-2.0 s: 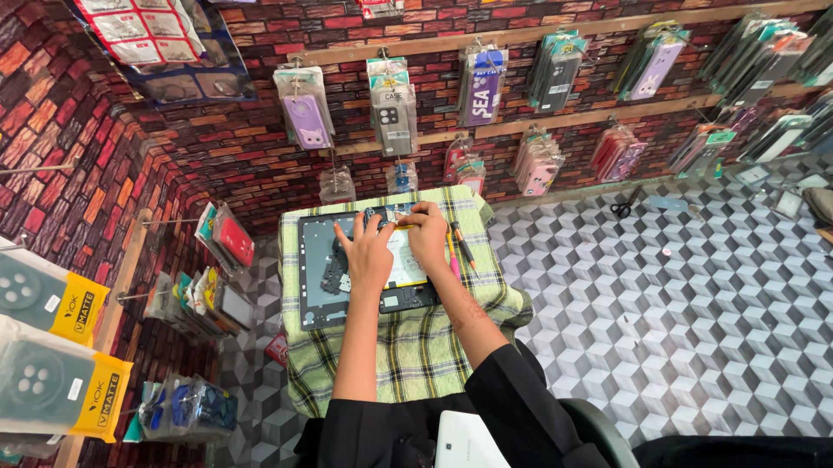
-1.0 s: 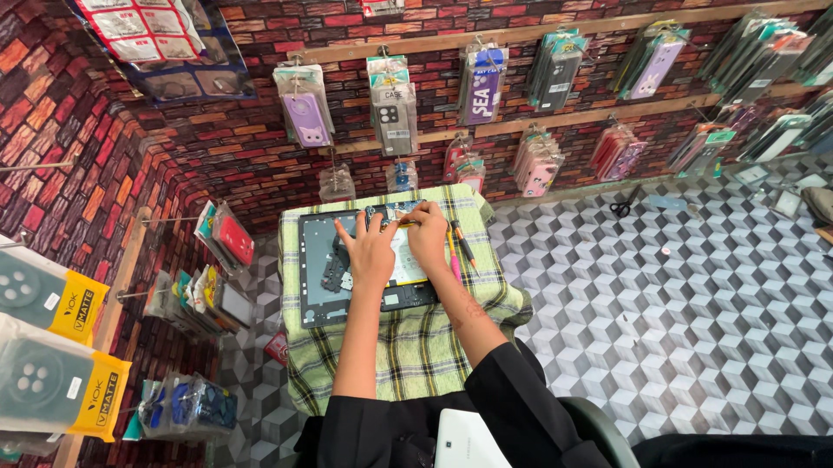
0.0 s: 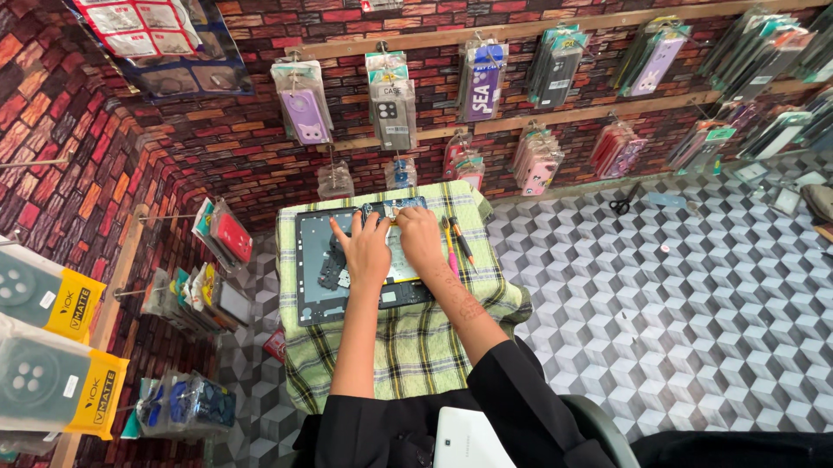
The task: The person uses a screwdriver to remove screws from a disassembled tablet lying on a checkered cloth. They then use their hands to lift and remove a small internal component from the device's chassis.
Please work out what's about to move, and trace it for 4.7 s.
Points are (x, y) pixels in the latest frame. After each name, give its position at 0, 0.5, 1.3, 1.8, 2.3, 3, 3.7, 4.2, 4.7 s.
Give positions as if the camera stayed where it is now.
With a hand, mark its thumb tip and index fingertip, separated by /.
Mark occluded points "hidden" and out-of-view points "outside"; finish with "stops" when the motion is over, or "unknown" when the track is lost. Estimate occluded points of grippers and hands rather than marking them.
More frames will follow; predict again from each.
left hand: (376, 238)/(387, 221) (375, 238)/(387, 220) (375, 237)/(388, 223) (373, 238)/(382, 215) (367, 234)/(377, 224) (369, 233)/(375, 234) stops
right hand: (403, 224)/(396, 216) (414, 228)/(397, 217) (415, 224)/(401, 211) (409, 224)/(397, 217) (409, 226)/(398, 216) (401, 233)/(383, 227) stops

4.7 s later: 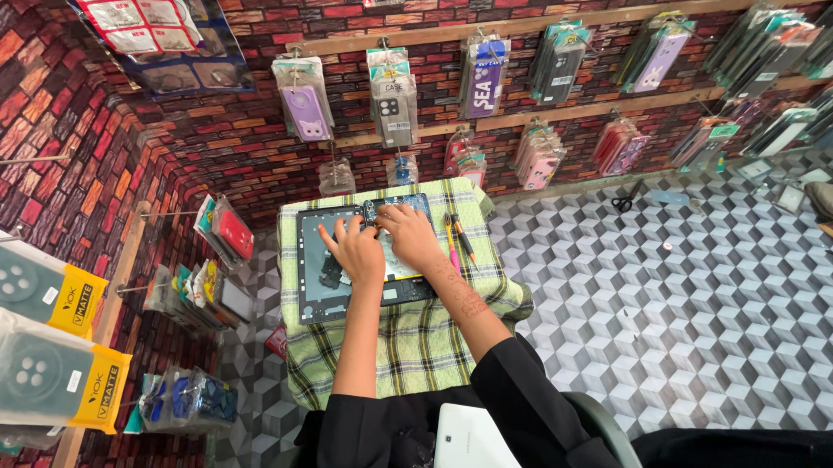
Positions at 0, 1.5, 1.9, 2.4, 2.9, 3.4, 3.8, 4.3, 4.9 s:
small black and silver cover plate: (345, 278) (345, 278) (345, 278) (351, 272) (355, 267) (360, 262) (360, 206) (375, 201) (382, 201)
left hand: (367, 231)/(373, 233) (368, 229)/(370, 229) (330, 222)/(332, 207) (363, 287)/(354, 264) (357, 280)/(356, 247) (362, 274)/(354, 255) (344, 206)/(335, 193) (366, 212)/(356, 192) (368, 211)/(364, 193)
right hand: (393, 234)/(378, 223) (380, 236)/(375, 226) (382, 236)/(371, 225) (396, 233)/(376, 213) (399, 234)/(377, 212) (401, 235)/(380, 210) (401, 236)/(388, 187) stops

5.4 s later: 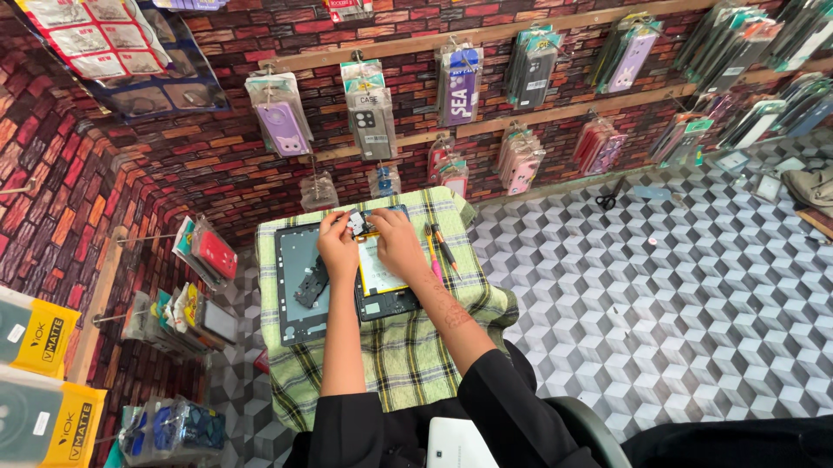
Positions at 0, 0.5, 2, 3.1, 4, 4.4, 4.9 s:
left hand: (346, 230)/(348, 211) (348, 228)/(351, 217) (351, 253)/(353, 237) (350, 253)/(352, 237) (365, 250)/(359, 232) stops

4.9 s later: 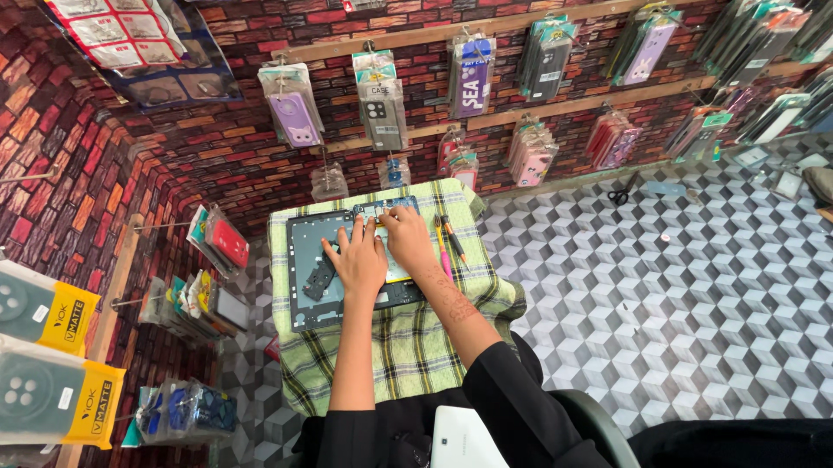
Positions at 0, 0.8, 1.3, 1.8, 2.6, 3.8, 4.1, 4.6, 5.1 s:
orange and black screwdriver: (454, 241) hidden hidden (401, 181) (355, 202) (356, 200) (370, 195) (411, 187) (412, 194)
left hand: (376, 238)/(370, 219) (394, 238)/(365, 219) (405, 245)/(362, 221) (407, 245)/(363, 218) (405, 249)/(367, 218) (405, 251)/(365, 217) (404, 255)/(365, 216) (408, 245)/(367, 217) (406, 245)/(379, 216)
right hand: (389, 226)/(380, 217) (413, 244)/(395, 214) (449, 247)/(440, 211) (395, 198)/(417, 154) (353, 217)/(358, 181) (354, 216)/(364, 179) (366, 206)/(389, 171) (403, 198)/(435, 170) (405, 205)/(434, 176)

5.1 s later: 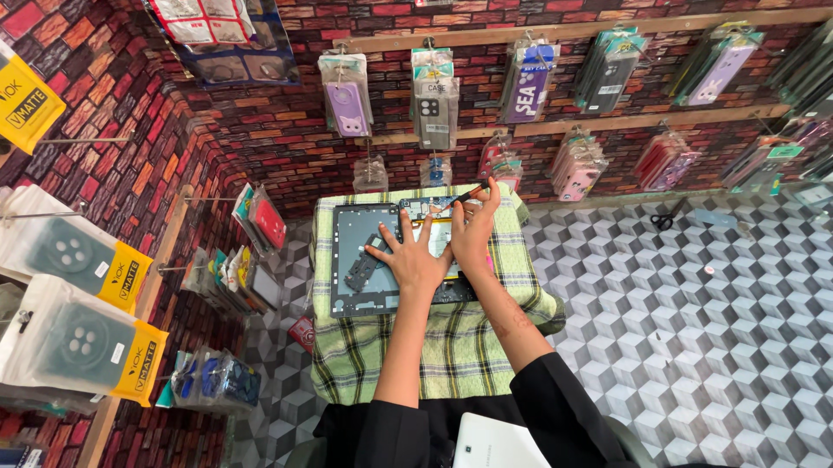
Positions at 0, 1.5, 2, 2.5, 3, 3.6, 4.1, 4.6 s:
orange and black screwdriver: (467, 195) (464, 197) (449, 199) (438, 194) (447, 193) (443, 187) (452, 189) (440, 193)
left hand: (453, 246)/(430, 213) (453, 248)/(428, 212) (454, 247)/(428, 215) (454, 246)/(429, 215) (454, 245)/(430, 215) (455, 246)/(407, 218) stops
right hand: (458, 205)/(492, 180) (456, 208)/(489, 181) (449, 205)/(463, 177) (436, 192)/(442, 171) (442, 195)/(453, 178) (440, 189)/(448, 175) (449, 191)/(458, 173) (441, 197)/(443, 181)

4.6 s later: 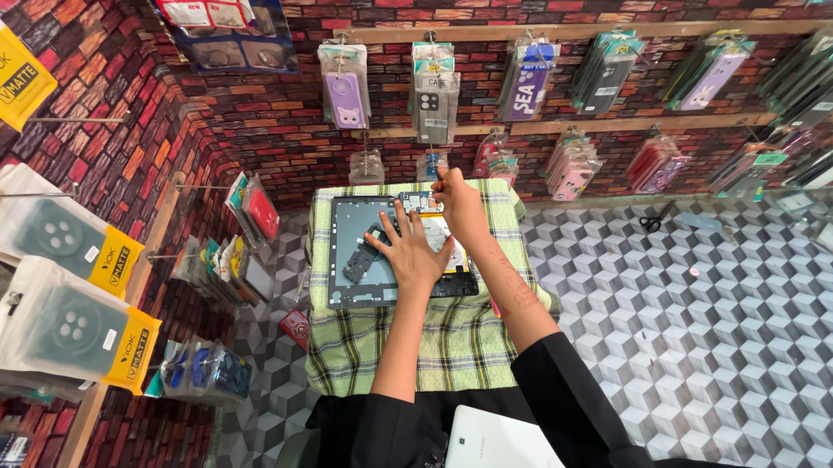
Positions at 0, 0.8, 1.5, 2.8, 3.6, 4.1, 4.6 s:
orange and black screwdriver: (439, 185) (453, 184) (458, 178) (417, 192) (456, 183) (475, 184) (471, 186)
left hand: (452, 239)/(408, 211) (452, 239)/(410, 211) (451, 244)/(410, 212) (374, 232)/(370, 222) (366, 221)/(366, 212) (435, 222)/(437, 208) (436, 219)/(429, 205)
right hand: (440, 189)/(442, 173) (446, 190)/(463, 167) (440, 184)/(480, 162) (406, 205)/(429, 173) (440, 184)/(480, 170) (459, 183)/(499, 178) (458, 185)/(500, 179)

